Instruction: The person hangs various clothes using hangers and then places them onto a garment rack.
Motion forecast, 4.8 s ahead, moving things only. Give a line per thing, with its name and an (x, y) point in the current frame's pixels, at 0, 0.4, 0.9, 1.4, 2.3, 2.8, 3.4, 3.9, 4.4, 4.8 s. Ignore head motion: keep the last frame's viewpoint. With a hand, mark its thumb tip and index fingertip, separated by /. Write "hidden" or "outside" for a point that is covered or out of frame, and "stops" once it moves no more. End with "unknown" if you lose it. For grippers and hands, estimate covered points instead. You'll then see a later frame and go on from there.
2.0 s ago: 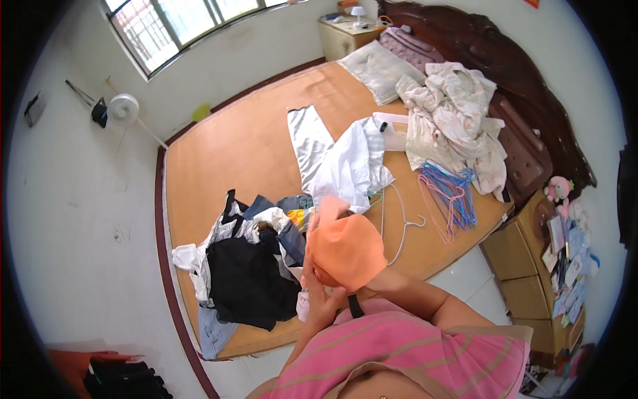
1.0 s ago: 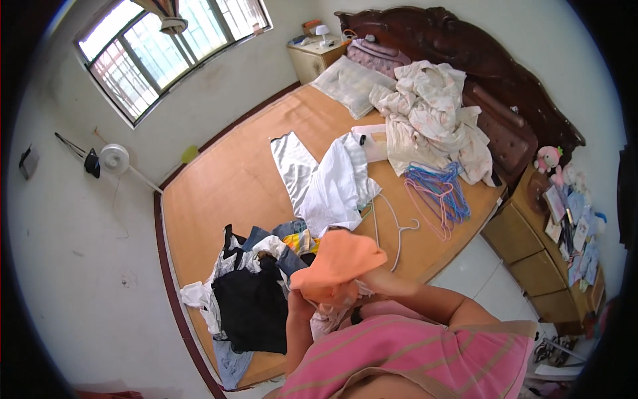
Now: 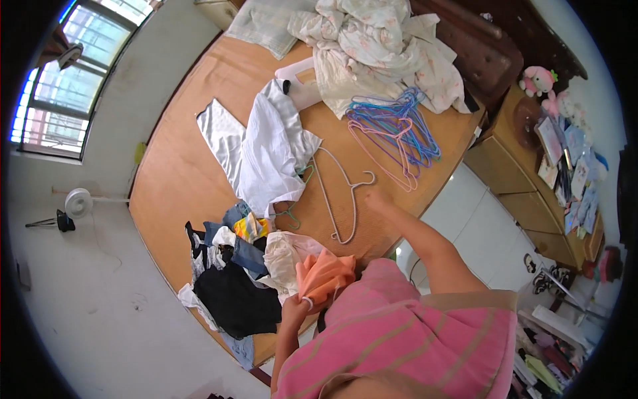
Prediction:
orange T-shirt: (323, 276) (321, 268) (320, 266) (313, 272) (233, 286) (226, 284) (237, 234) (240, 203) (229, 194) (277, 264)
pink hanger: (387, 152) (387, 152) (382, 150) (383, 157) (351, 209) (253, 298) (241, 253) (248, 205) (250, 238) (237, 251)
pink hanger: hidden hidden hidden hidden (378, 177) (388, 167) stops
left hand: (310, 300)/(308, 297) (298, 297)/(296, 289) (301, 293)/(300, 283) (291, 293)/(289, 280) (208, 288)/(207, 271) (223, 280)/(217, 269) (268, 264)/(251, 260) (287, 263)/(282, 258) (320, 261)/(313, 247) (258, 268)/(220, 272)
right hand: (367, 200)/(369, 199) (394, 175)/(400, 169) (397, 188)/(400, 179) (393, 179)/(397, 175) (346, 198)/(344, 186) (258, 282)/(257, 276) (233, 232)/(244, 244) (234, 193)/(235, 206) (234, 215)/(235, 218) (247, 246)/(247, 238)

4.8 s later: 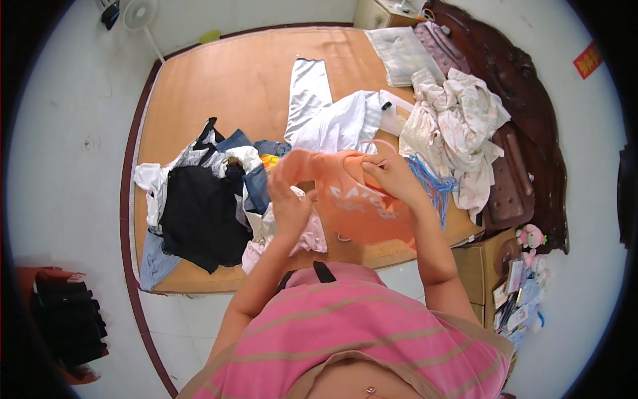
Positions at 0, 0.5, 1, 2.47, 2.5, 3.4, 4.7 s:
orange T-shirt: (359, 198) (348, 194) (312, 177) (289, 227) (290, 227) (360, 313) hidden
pink hanger: (371, 160) (421, 155) (329, 177) (278, 263) (279, 264) (396, 278) outside
bunch of white clothes on hangers: (329, 120) (329, 120) (329, 120) (338, 124) (340, 121) (458, 353) outside
left hand: (316, 193)/(285, 167) (259, 175)/(256, 175) (278, 188)/(267, 171) (270, 268)/(281, 279) (272, 266)/(281, 277) (424, 310)/(429, 294) outside
right hand: (366, 164)/(362, 161) (414, 155)/(413, 163) (335, 177)/(333, 179) (325, 168)/(324, 164) (327, 157)/(327, 154) (464, 318)/(459, 270) outside

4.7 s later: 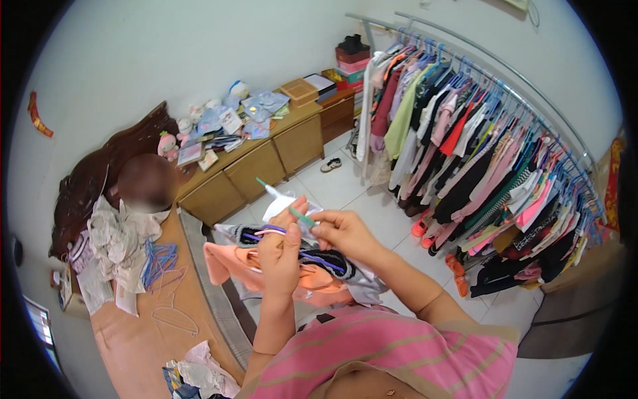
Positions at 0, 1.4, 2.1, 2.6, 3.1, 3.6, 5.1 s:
orange T-shirt: (249, 271) (329, 61) (364, 41) (374, 38) (383, 35) (383, 35) hidden
pink hanger: (267, 237) hidden (377, 35) (393, 41) hidden hidden hidden
bunch of white clothes on hangers: (324, 254) (341, 77) (363, 49) (376, 52) (382, 43) (382, 43) hidden
left hand: (294, 226)/(302, 209) (348, 66)/(350, 80) (360, 56)/(353, 49) (370, 65)/(368, 56) (363, 78)/(359, 74) (325, 109)/(320, 108) unknown
right hand: (315, 229)/(307, 223) (340, 92)/(344, 89) (370, 40)/(365, 44) (390, 43)/(388, 45) (368, 42)/(368, 38) (323, 68)/(323, 70) (202, 283)/(203, 285)

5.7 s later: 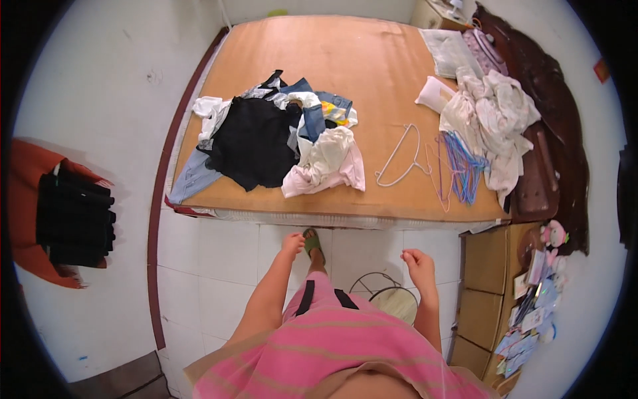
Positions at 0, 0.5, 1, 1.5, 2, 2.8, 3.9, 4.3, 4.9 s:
pale pink cartoon T-shirt: (334, 175) (334, 175) (365, 144) (377, 112) (357, 137) (347, 124) (348, 155) (366, 166) (393, 146)
left hand: (304, 236)/(305, 235) (301, 197)/(298, 198) (357, 163)/(361, 150) (347, 149)/(347, 140) (332, 107)/(340, 107) (319, 68)/(349, 75) (328, 131)/(334, 126) (362, 155)/(362, 157) (373, 117)/(381, 126)
right hand: (405, 255)/(404, 253) (365, 225)/(366, 222) (372, 173)/(366, 175) (387, 118)/(379, 109) (388, 105)/(383, 105) (359, 130)/(357, 112) (361, 127)/(357, 121) (390, 129)/(390, 122) (433, 199)/(435, 200)

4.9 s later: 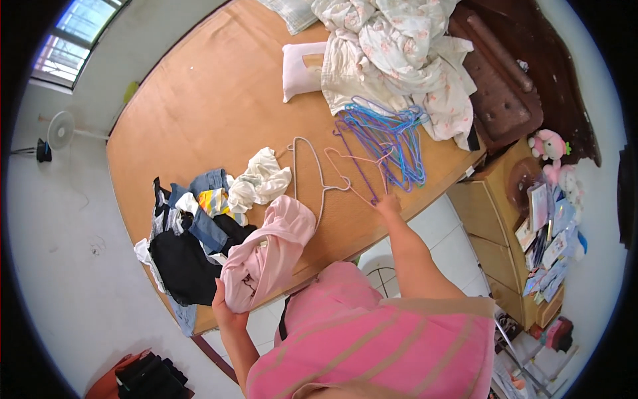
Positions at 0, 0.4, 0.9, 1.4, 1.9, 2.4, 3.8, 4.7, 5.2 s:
pale pink cartoon T-shirt: (267, 254) (280, 246) (277, 247) (255, 267) (238, 271) (220, 271) (177, 271) (212, 245) (212, 287)
pink hanger: (359, 175) (357, 169) (357, 190) (345, 201) (357, 201) (366, 169) (226, 262) (224, 211) (239, 263)
purple hanger: (359, 163) (359, 163) (363, 170) (340, 188) (327, 189) stops
left hand: (216, 279)/(233, 266) (229, 266)/(241, 252) (237, 255)/(242, 246) (209, 271)/(216, 263) (199, 267)/(206, 261) (182, 262)/(184, 252) (195, 259)/(190, 248) (253, 266)/(246, 250) (183, 255)/(178, 247)
right hand: (374, 203)/(379, 199) (370, 202)/(376, 203) (372, 210)/(368, 213) (358, 217)/(354, 218) (374, 220)/(370, 220) (351, 228)/(350, 222) (226, 274)/(228, 267) (206, 218)/(218, 221) (223, 290)/(221, 275)

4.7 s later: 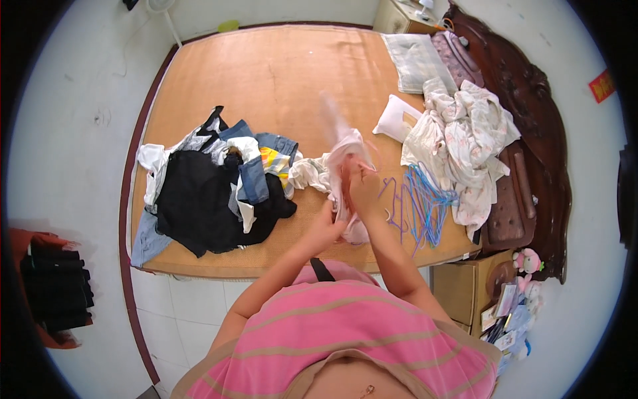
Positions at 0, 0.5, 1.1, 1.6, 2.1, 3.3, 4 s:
pale pink cartoon T-shirt: (344, 180) (356, 207) (359, 117) (327, 99) (335, 127) (337, 138) (337, 138)
pink hanger: (365, 165) (411, 190) (386, 63) (330, 116) (339, 153) (328, 180) (328, 180)
small cream garment: (311, 174) (311, 174) (311, 174) (319, 173) (323, 178) (323, 209) (314, 205)
left hand: (347, 220)/(340, 206) (277, 174)/(278, 165) (271, 232)/(266, 228) (291, 195)/(292, 187) (312, 202)/(318, 205) (291, 179)/(304, 174) (320, 179)/(330, 181)
right hand: (364, 157)/(356, 168) (417, 197)/(405, 191) (403, 65)/(401, 62) (340, 126)/(337, 120) (348, 165)/(354, 161) (361, 183)/(356, 183) (316, 220)/(313, 211)

